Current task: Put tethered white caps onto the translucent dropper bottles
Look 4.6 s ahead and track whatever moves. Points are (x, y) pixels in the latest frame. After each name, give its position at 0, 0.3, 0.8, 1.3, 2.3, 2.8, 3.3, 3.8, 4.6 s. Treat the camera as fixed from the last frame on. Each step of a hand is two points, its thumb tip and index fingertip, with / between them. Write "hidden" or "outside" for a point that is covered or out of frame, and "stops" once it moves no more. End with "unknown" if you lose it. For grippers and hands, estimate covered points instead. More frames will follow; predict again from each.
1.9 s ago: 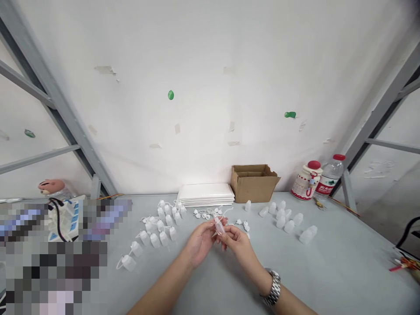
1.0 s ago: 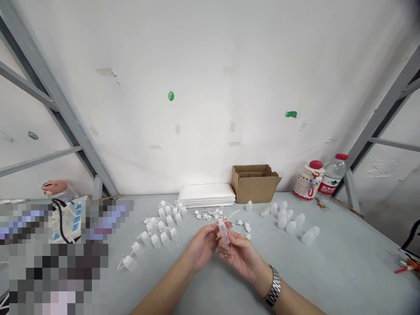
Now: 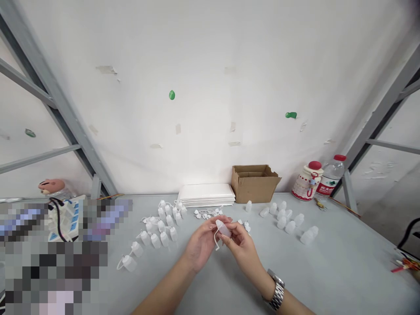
translucent dropper bottle: (224, 230) (223, 230) (248, 208) (253, 205) (225, 226) stops
white tethered cap: (219, 224) (218, 224) (248, 201) (253, 198) (220, 219) (215, 223) stops
left hand: (216, 226)/(224, 218) (220, 227)/(224, 223) (216, 228)/(220, 219) (236, 244)/(245, 241) (216, 221)/(213, 213) (211, 219)/(209, 210) (215, 219)/(217, 216) (216, 219)/(218, 214) (217, 219)/(219, 217)
right hand: (221, 234)/(223, 230) (221, 234)/(222, 231) (247, 211)/(245, 210) (252, 207)/(250, 208) (223, 227)/(221, 227) (221, 230)/(220, 233) (225, 234)/(221, 227) (224, 229)/(219, 235) (227, 223)/(226, 236)

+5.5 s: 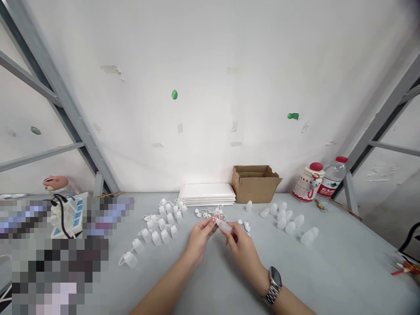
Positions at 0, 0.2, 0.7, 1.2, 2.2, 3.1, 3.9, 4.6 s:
left hand: (216, 218)/(221, 217) (216, 219)/(220, 217) (220, 221)/(221, 217) (217, 220)/(220, 218) (218, 220)/(221, 218) (218, 221)/(221, 219) (210, 212)/(212, 210) (210, 213)/(215, 215)
right hand: (224, 230)/(223, 230) (222, 232)/(222, 234) (228, 222)/(226, 234) (226, 224)/(223, 230) (227, 221)/(224, 241) (223, 231)/(224, 241) (224, 227)/(226, 232) (225, 230)/(226, 237)

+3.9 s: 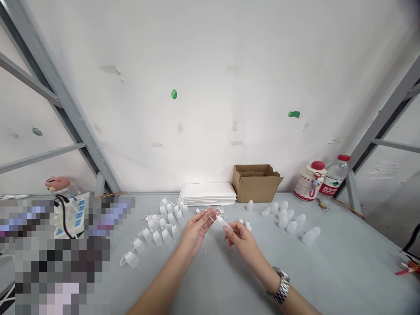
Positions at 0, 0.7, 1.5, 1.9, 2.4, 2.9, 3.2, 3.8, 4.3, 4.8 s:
translucent dropper bottle: (224, 224) (224, 227) (224, 227) (224, 227) (225, 227) (225, 228) (225, 229) (224, 229) (220, 210) (181, 225)
white tethered cap: (219, 219) (217, 221) (218, 222) (217, 222) (218, 222) (218, 223) (218, 224) (218, 223) (220, 203) (181, 222)
left hand: (210, 212)/(213, 209) (211, 213)/(216, 215) (211, 213)/(217, 216) (211, 212)/(216, 215) (211, 212)/(217, 216) (213, 214)/(219, 218) (213, 215)/(220, 219) (213, 215)/(219, 218) (229, 238)/(229, 221) (240, 258)/(237, 226)
right hand: (225, 226)/(227, 232) (226, 230)/(227, 237) (226, 231)/(227, 236) (226, 231)/(227, 236) (226, 231)/(227, 236) (226, 232)/(227, 238) (226, 233)/(227, 239) (225, 232)/(222, 235) (218, 215)/(220, 217) (182, 230)/(187, 230)

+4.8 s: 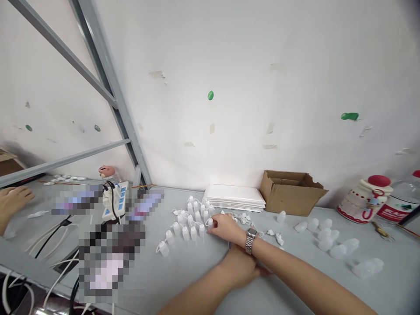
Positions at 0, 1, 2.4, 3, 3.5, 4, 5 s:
translucent dropper bottle: (282, 217) (281, 217) (259, 231) (256, 236) stops
white tethered cap: hidden hidden (244, 223) (249, 228) (253, 226) (251, 228) (252, 230)
left hand: (273, 273)/(269, 237) (253, 247)/(260, 236) (248, 226)/(243, 220) (249, 226)/(250, 224) (250, 228)/(255, 224) (252, 230)/(258, 229) (252, 232)/(263, 231)
right hand: (208, 230)/(213, 230) (275, 216)/(278, 220) (257, 234)/(253, 231) (253, 239)/(250, 241) (254, 236)/(251, 239) (252, 237)/(250, 238) (253, 239)/(252, 242)

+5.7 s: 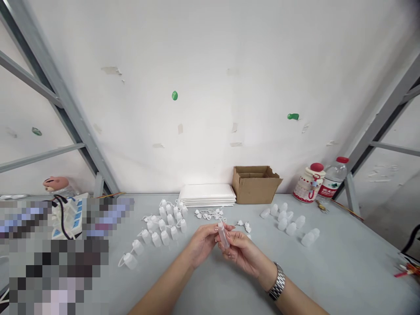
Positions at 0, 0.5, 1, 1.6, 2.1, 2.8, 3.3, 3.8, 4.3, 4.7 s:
translucent dropper bottle: (223, 237) (221, 237) (224, 233) (227, 234) (226, 239) (221, 229) stops
left hand: (220, 229)/(229, 231) (221, 230)/(226, 240) (221, 225)/(225, 220) (219, 228)/(229, 225) (220, 227)/(229, 228) (216, 225)/(225, 220) (217, 224)/(226, 222) (216, 225)/(226, 222) (220, 229)/(226, 224) (219, 225)/(228, 220)
right hand: (227, 234)/(221, 243) (221, 235)/(219, 247) (228, 230)/(224, 244) (227, 237)/(224, 243) (227, 239)/(222, 245) (222, 234)/(219, 234) stops

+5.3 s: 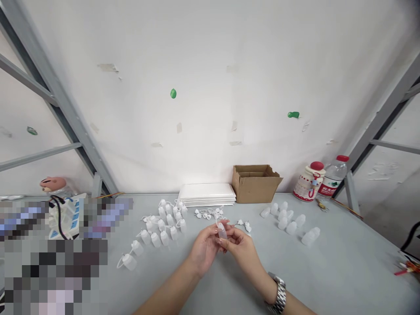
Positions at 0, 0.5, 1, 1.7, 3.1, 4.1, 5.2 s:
left hand: (219, 229)/(227, 222) (219, 228)/(228, 218) (221, 228)/(228, 220) (221, 228)/(232, 230) (223, 223)/(233, 230) (217, 223)/(228, 218) (224, 234)/(230, 225)
right hand: (217, 238)/(221, 239) (218, 236)/(220, 237) (219, 237)/(221, 240) (227, 239)/(224, 244) (226, 235)/(225, 248) (225, 233)/(224, 230) (225, 236)/(226, 236)

